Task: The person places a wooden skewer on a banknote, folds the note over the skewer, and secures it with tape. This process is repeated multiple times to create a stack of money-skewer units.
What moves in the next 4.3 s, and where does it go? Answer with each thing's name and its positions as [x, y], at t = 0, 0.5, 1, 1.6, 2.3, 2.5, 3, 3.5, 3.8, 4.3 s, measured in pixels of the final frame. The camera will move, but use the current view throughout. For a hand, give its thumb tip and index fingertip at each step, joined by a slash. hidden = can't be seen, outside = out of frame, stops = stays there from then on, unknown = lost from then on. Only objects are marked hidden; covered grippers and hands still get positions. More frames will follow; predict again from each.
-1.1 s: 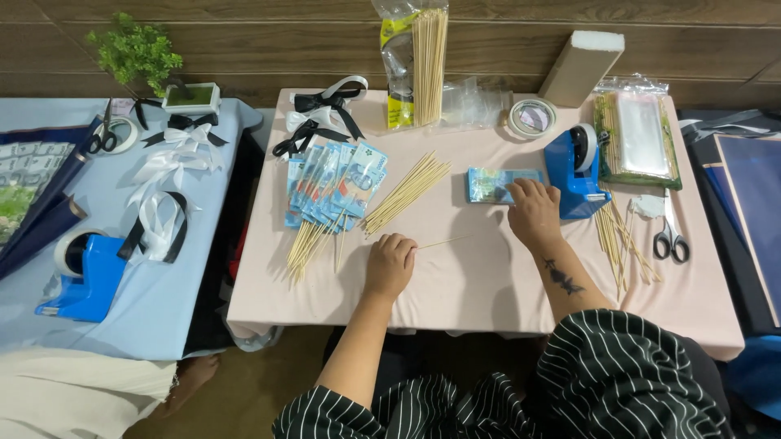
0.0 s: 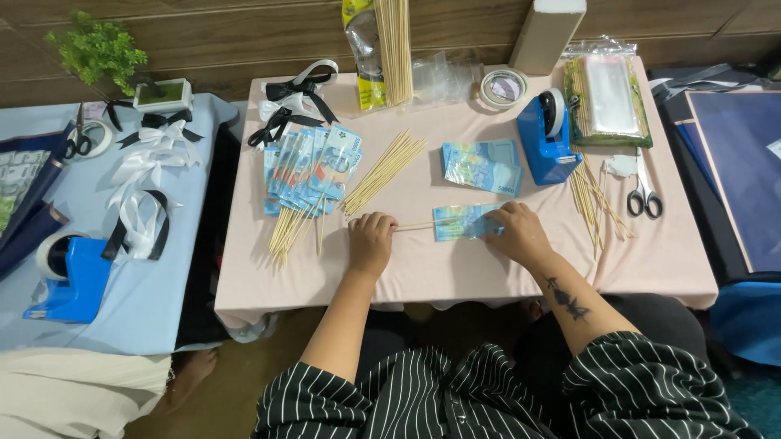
wooden skewer: [403, 228] [422, 233] stops
piece of clear tape: hidden hidden hidden hidden hidden hidden hidden [565, 151] [564, 159] [570, 170]
left hand: [395, 225]/[393, 226] [415, 235]/[415, 233] [412, 234]/[414, 231] [431, 248]/[427, 232] stops
right hand: [487, 237]/[487, 216] [480, 243]/[481, 221] [485, 237]/[479, 228] [489, 232]/[481, 219] [487, 233]/[478, 227] [487, 232]/[478, 227] [577, 149]/[579, 148] [563, 139]/[568, 145] [567, 157]/[577, 166] [567, 172]/[569, 171]

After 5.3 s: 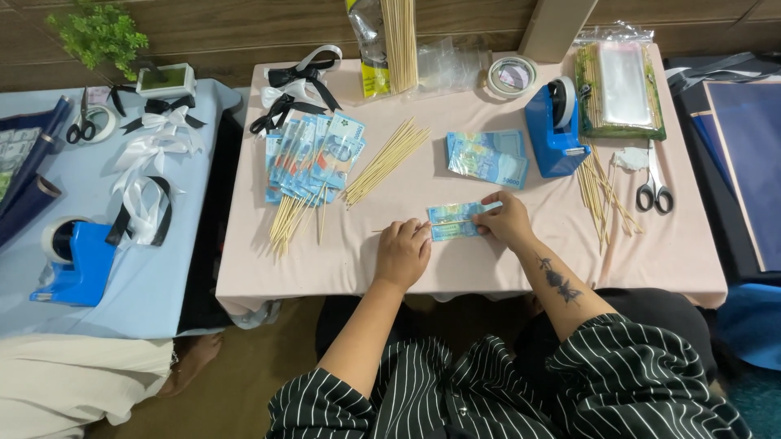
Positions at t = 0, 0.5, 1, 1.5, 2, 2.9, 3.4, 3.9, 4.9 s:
piece of clear tape: hidden hidden hidden hidden [572, 147] [573, 155] [575, 162] [497, 184] [438, 224]
right hand: [475, 218]/[484, 205] [474, 219]/[484, 207] [479, 215]/[488, 207] [484, 211]/[477, 201] [580, 145]/[580, 144] [572, 157]/[576, 160] [581, 157]/[577, 163] [496, 194]/[501, 173] [438, 226]/[446, 222]

